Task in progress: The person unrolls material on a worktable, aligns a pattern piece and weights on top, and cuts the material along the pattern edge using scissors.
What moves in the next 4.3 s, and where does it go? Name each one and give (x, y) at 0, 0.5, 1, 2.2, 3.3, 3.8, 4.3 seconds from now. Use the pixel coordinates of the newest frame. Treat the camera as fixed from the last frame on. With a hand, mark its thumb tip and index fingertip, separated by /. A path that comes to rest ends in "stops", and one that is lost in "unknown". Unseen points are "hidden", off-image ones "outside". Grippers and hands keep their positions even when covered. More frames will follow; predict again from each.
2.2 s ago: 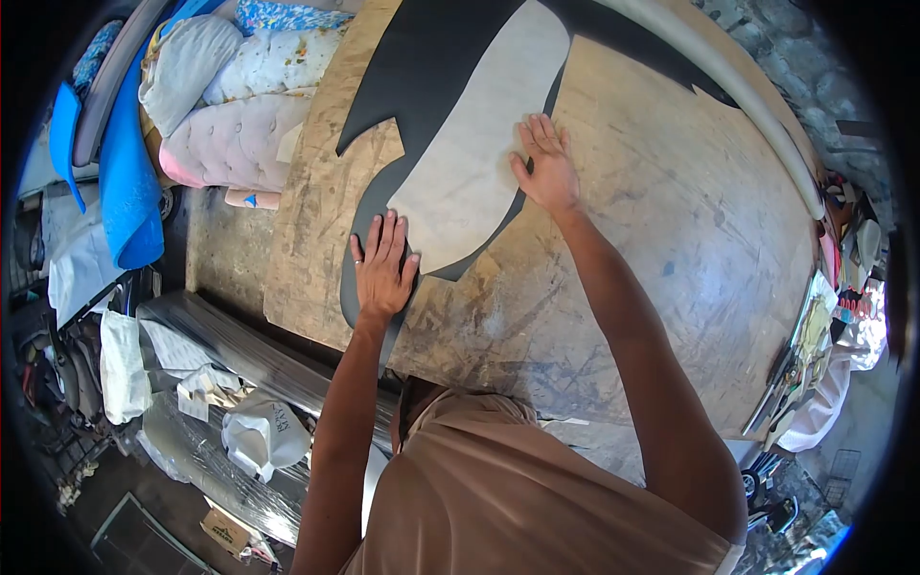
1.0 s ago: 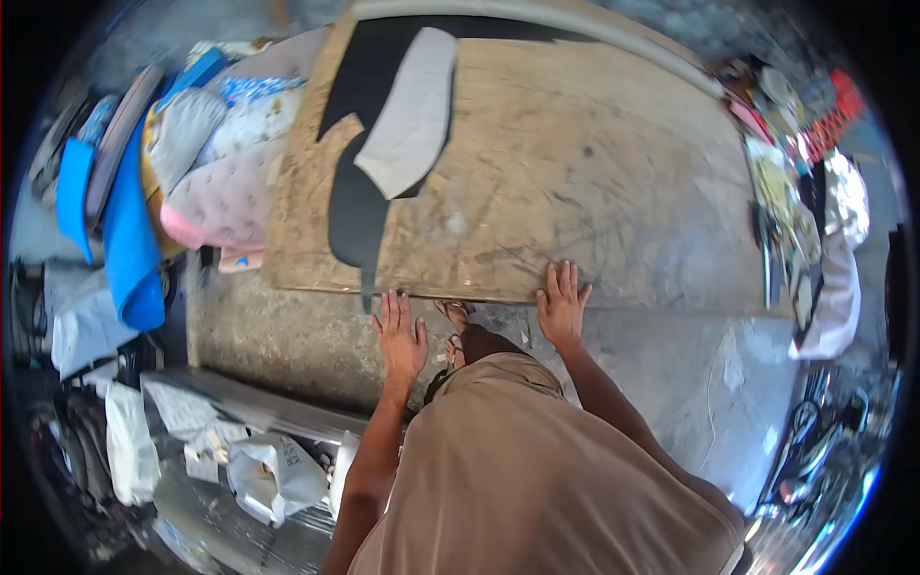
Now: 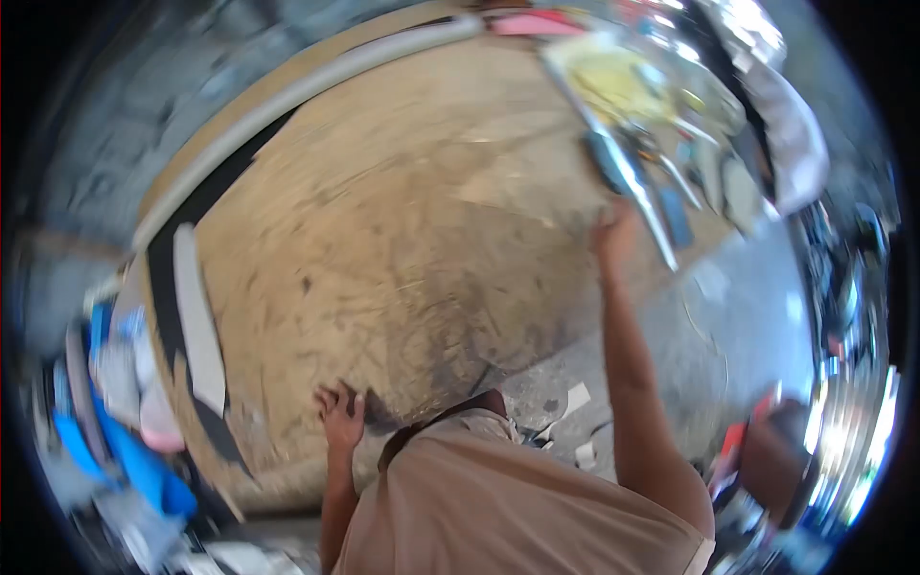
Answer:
dark brake pad weight: (604, 158) (598, 145) (308, 330) (176, 254) (184, 254) stops
grey grooved brake pad weight: hidden hidden hidden hidden (568, 120) (568, 120) (621, 174)
black-handled scissors: hidden hidden hidden hidden (621, 146) (465, 239) (295, 359)
left hand: (366, 400)/(343, 383) (281, 416)/(258, 408) (208, 377)/(196, 358) (208, 366)/(198, 347) (285, 398)/(262, 396) (393, 211)/(405, 204) (292, 350)/(297, 348)
right hand: (603, 211)/(616, 198) (600, 159)/(609, 145) (316, 356)/(305, 336) (172, 274)/(170, 255) (589, 160)/(604, 148) (494, 187)/(494, 190) (647, 166)/(650, 168)

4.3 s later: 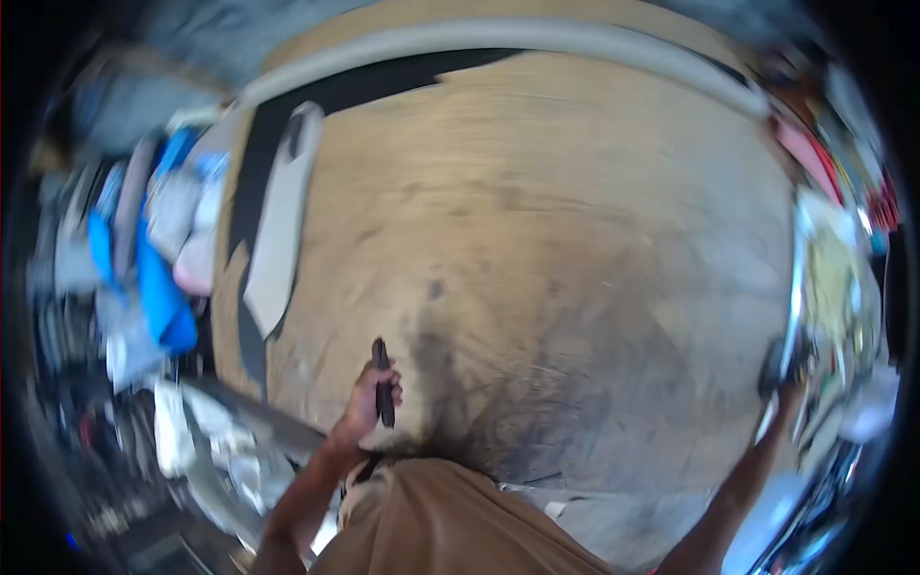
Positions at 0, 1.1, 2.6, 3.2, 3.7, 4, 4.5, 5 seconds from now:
grey grooved brake pad weight: (772, 368) (265, 283) stops
black-handled scissors: (382, 378) (293, 402) (272, 357) (263, 338) (248, 322) (237, 313) (238, 357) (264, 417)
wide black leather offcut: hidden hidden hidden hidden (247, 330) (247, 330) (244, 344) (279, 473)
left hand: (385, 369)/(390, 362) (249, 353)/(234, 330) unknown
right hand: (792, 373)/(792, 375) (296, 430)/(297, 422) (275, 388)/(277, 362) (268, 363)/(267, 338) (253, 340)/(251, 320) (242, 326)/(240, 307) (244, 389)/(242, 356) (262, 442)/(267, 422)

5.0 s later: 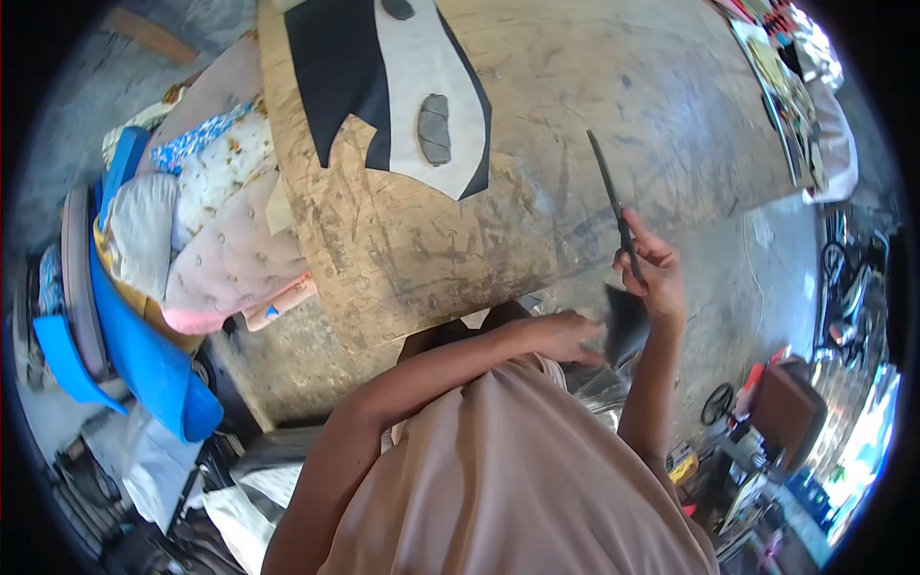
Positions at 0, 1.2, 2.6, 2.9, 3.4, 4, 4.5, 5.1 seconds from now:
black-handled scissors: (618, 211) (441, 252) (458, 218) (466, 201) (472, 194) (482, 181) (493, 169) (493, 164)
left hand: (590, 354)/(592, 332) (412, 202)/(420, 174) (410, 199)/(419, 173) unknown
right hand: (625, 258)/(622, 216) (423, 283)/(445, 258) (437, 239)/(461, 225) (450, 225)/(469, 211) (457, 219)/(475, 201) (474, 205)/(486, 187) (493, 199)/(496, 179) (496, 198)/(498, 169)

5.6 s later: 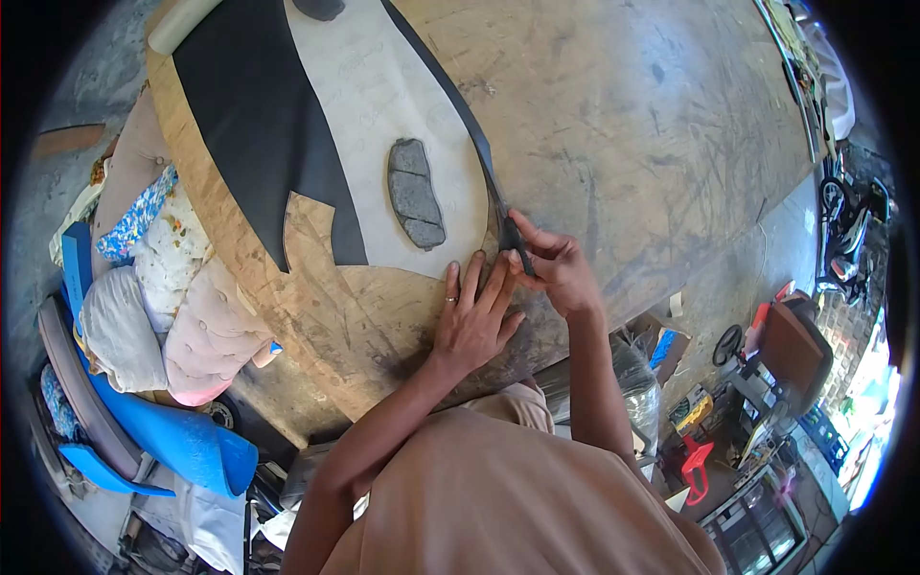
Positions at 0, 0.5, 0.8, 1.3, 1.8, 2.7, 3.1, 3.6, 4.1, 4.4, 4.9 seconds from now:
black-handled scissors: (505, 214) (487, 158) (478, 136) (457, 96) (439, 75) (435, 45) (437, 50) (408, 40) (388, 9) outside outside
left hand: (522, 315)/(509, 268) (518, 318)/(514, 273) (517, 318)/(514, 272) (515, 316)/(514, 270) (516, 317)/(514, 272) (523, 137)/(495, 104) (503, 123)/(469, 84) (513, 140)/(482, 100) (514, 134)/(480, 89) (509, 129)/(472, 90) (516, 124)/(463, 75)
right hand: (518, 253)/(511, 212) (504, 204)/(490, 162) (493, 178)/(481, 141) (476, 131)/(465, 106) (460, 108)/(448, 79) (456, 63)/(447, 58) (457, 66)/(448, 56) (419, 65)/(416, 48) (395, 29)/(395, 16) (394, 15)/(394, 6) (414, 1)/outside

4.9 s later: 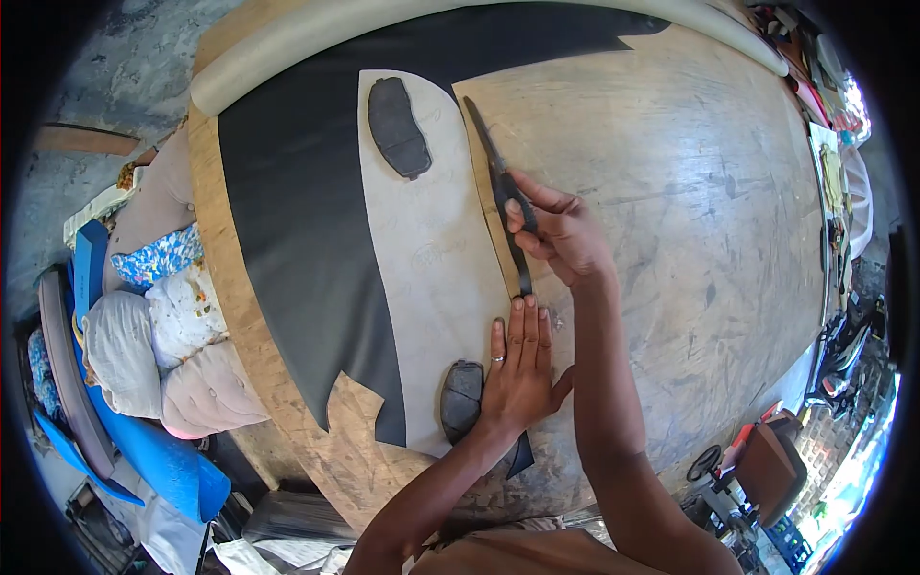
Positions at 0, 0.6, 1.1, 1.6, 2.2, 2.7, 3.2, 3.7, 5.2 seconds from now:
black-handled scissors: (499, 168) (503, 190) (490, 168) (492, 161) (493, 132) (490, 108) (470, 81) (437, 62) (485, 532)
left hand: (571, 370)/(539, 310) (422, 118)/(428, 90) (417, 123)/(416, 98) (416, 124)/(418, 96) (418, 123)/(413, 92) (419, 123)/(385, 76) (421, 123)/(381, 77) (420, 123)/(380, 77) (366, 453)/(371, 448)
right hand: (516, 210)/(506, 178) (524, 226)/(509, 198) (509, 208)/(499, 173) (517, 201)/(502, 169) (527, 168)/(505, 138) (527, 132)/(496, 107) (521, 105)/(484, 86) (480, 77)/(450, 65) (499, 557)/(493, 529)

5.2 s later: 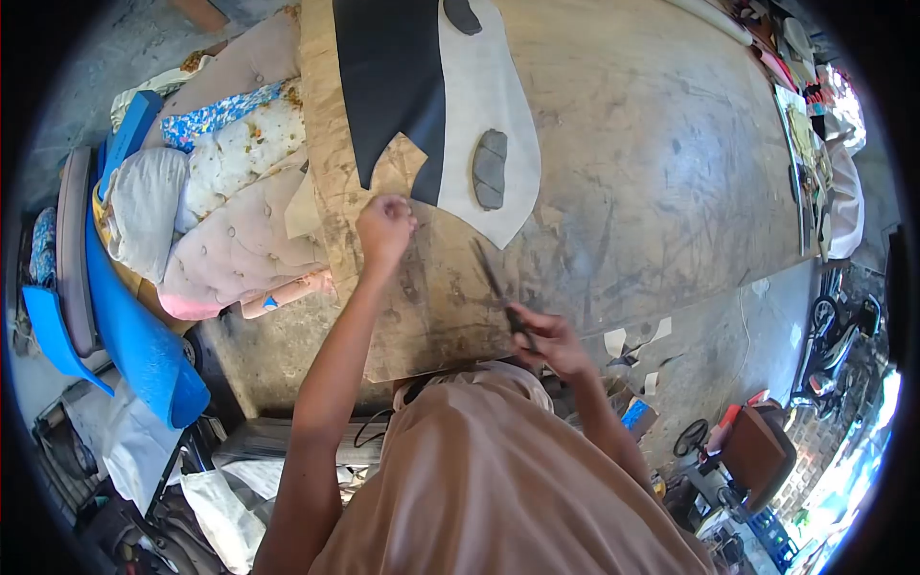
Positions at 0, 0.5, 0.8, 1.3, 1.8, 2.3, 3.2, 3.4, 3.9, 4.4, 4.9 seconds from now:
black-handled scissors: (505, 302) (435, 253) (434, 264) (432, 242) (441, 203) (445, 199) (445, 165) (447, 155) (446, 104) (445, 85) (443, 67)
left hand: (401, 202)/(405, 203) (420, 191)/(411, 205) (430, 189)/(425, 201) (425, 193)/(420, 205) (424, 194)/(418, 208) (440, 222)/(436, 186) (450, 255)/(441, 210) (450, 254)/(442, 208) (449, 253)/(443, 208) (433, 186)/(424, 146) (417, 155)/(416, 120)
right hand: (519, 335)/(511, 306) (433, 282)/(439, 258) (424, 296)/(437, 270) (424, 273)/(436, 248) (437, 240)/(445, 212) (453, 226)/(452, 208) (443, 197)/(448, 174) (445, 186)/(450, 164) (448, 133)/(450, 111) (448, 113)/(448, 92) (443, 91)/(445, 73)

